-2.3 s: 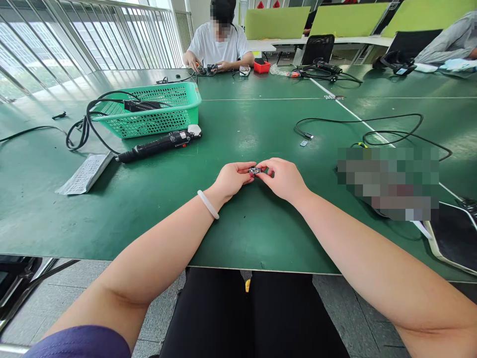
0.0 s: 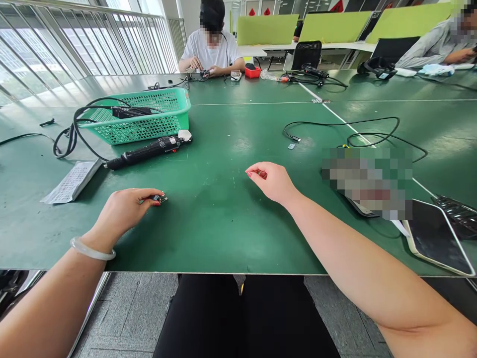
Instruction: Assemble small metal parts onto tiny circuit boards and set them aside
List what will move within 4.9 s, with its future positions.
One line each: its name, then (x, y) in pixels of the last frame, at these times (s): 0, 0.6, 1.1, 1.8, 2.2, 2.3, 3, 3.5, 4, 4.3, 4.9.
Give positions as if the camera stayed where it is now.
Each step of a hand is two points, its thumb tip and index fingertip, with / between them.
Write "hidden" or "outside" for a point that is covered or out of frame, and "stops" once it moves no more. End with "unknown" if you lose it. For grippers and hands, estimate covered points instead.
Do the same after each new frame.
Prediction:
tiny circuit board: (157, 198) (156, 185) (233, 163) (228, 174) (231, 174) (233, 174) (237, 174) (240, 176) stops
left hand: (158, 200)/(164, 196) (172, 186)/(168, 183) (237, 163)/(240, 160) (232, 175)/(235, 166) (234, 177)/(237, 168) (237, 180)/(238, 169) (242, 177)/(245, 169) (240, 175)/(247, 171) (245, 182)/(249, 171) (244, 184)/(249, 171) (243, 187)/(248, 169)
right hand: (250, 174)/(246, 176) (249, 175)/(245, 178) (253, 175)/(247, 178) (243, 185)/(236, 187) (250, 177)/(239, 179) (250, 175)/(239, 176) (245, 173)/(241, 174) (244, 177)/(241, 178) (246, 178)/(243, 174) stops

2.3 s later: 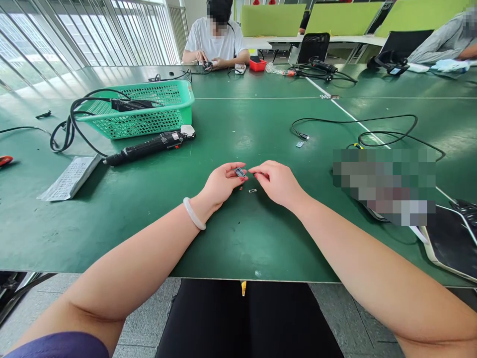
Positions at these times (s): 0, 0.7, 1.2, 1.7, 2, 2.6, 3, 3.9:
tiny circuit board: (240, 172) (245, 172) (248, 175) (247, 175) (248, 174) (248, 176) (248, 174) (232, 164)
left hand: (245, 179)/(246, 167) (250, 176)/(254, 167) (248, 174)/(256, 170) (254, 182)/(258, 169) (252, 183)/(257, 170) (251, 187)/(256, 167) (251, 185)/(256, 166) (235, 169)/(237, 159)
right hand: (258, 174)/(246, 174) (254, 172)/(249, 172) (253, 176)/(250, 177) (254, 177)/(251, 173) (257, 176)/(251, 171) (255, 176)/(251, 170) (254, 176)/(250, 171) (251, 183)/(246, 179)

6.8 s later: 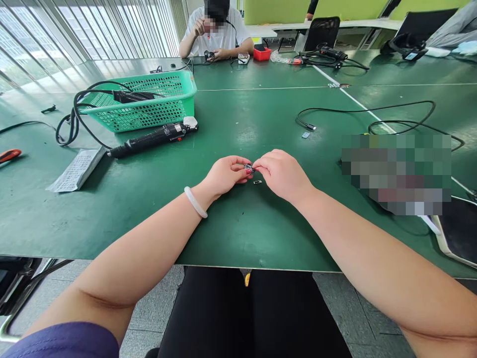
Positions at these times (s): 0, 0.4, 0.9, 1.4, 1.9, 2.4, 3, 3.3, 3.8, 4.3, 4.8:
small rectangular metal clip: (257, 182) (257, 182) (257, 182) (257, 182) (257, 182) (257, 182) (257, 182) (257, 182) (256, 182) (259, 167) hidden
right hand: (259, 166)/(251, 172) (262, 161)/(254, 167) (266, 161)/(253, 164) (265, 158)/(256, 160) (261, 160)/(251, 165) (259, 162)/(254, 164) (259, 160)/(255, 165) (261, 160)/(252, 162) (259, 182)/(258, 183) (271, 164)/(261, 170) (260, 168)/(248, 171)

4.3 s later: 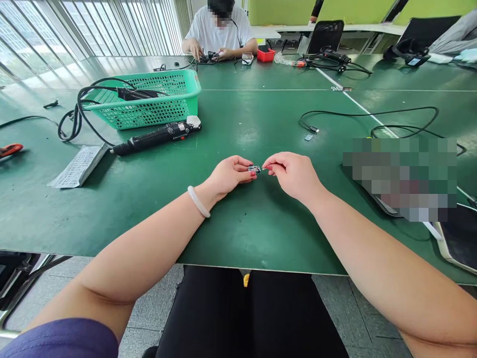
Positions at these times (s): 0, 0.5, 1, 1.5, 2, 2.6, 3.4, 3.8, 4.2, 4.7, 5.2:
tiny circuit board: (253, 169) (254, 171) (258, 169) (244, 160) (246, 162) (247, 164) (252, 164) (252, 164) (253, 164) (256, 164) (250, 163)
small rectangular metal clip: (262, 168) hidden hidden hidden hidden hidden (256, 185) stops
left hand: (255, 174)/(251, 166) (259, 178)/(253, 169) (262, 176)/(254, 169) (249, 163)/(242, 161) (252, 164)/(243, 162) (252, 165)/(245, 163) (258, 168)/(249, 165) (258, 171)/(248, 166) (260, 170)/(248, 166) (263, 168)/(252, 164) (256, 166)/(247, 164)
right hand: (274, 165)/(264, 171) (263, 169)/(251, 171) (266, 164)/(260, 166) (263, 173)/(258, 174) (255, 182)/(251, 186) (254, 183)/(247, 186) (261, 165)/(261, 171) (260, 165)/(261, 174) (261, 164)/(258, 169) (264, 164)/(259, 166) (258, 183)/(259, 177)

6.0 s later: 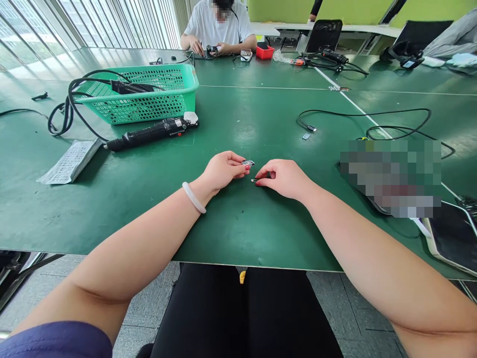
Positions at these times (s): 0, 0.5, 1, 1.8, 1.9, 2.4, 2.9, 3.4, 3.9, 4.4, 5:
tiny circuit board: (247, 163) (251, 169) (253, 172) (254, 171) (254, 170) (255, 169) (253, 170) (252, 168) (253, 167) stops
small rectangular metal clip: (253, 180) (264, 168) hidden hidden hidden hidden hidden hidden hidden hidden hidden
left hand: (255, 167)/(245, 163) (255, 175)/(248, 168) (257, 181)/(252, 171) (258, 178)/(251, 168) (257, 177)/(252, 168) (255, 170)/(253, 166) (255, 172)/(252, 166) (258, 176)/(252, 166) (264, 174)/(254, 166) (261, 167)/(252, 161) (260, 172)/(253, 163)
right hand: (256, 180)/(256, 182) (269, 167)/(267, 172) (261, 170)/(259, 175) (258, 173)/(254, 170) (258, 173)/(254, 170) (259, 172)/(255, 171) (259, 173)/(254, 173) (258, 173)/(259, 172) (259, 167)/(263, 171) (257, 166)/(258, 165) (261, 165)/(257, 167)

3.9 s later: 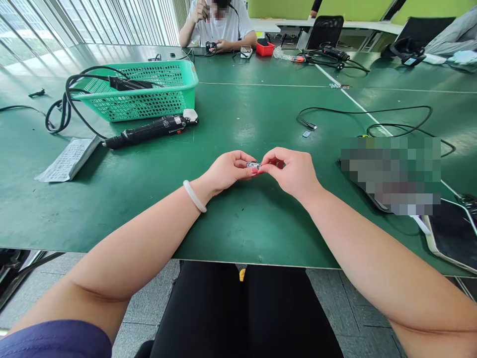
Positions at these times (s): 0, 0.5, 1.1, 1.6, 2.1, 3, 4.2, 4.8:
left hand: (264, 172)/(254, 164) (261, 165)/(252, 159) (260, 170)/(253, 161) (260, 171)/(253, 161) (263, 167)/(253, 161) (262, 170)/(253, 163) (255, 171)/(252, 164) (247, 170)/(248, 164)
right hand: (259, 165)/(263, 169) (257, 163)/(258, 163) (261, 163)/(257, 165) (261, 163)/(256, 166) (261, 162)/(256, 163) (263, 161)/(257, 165) (259, 169)/(254, 166) (257, 169)/(251, 165)

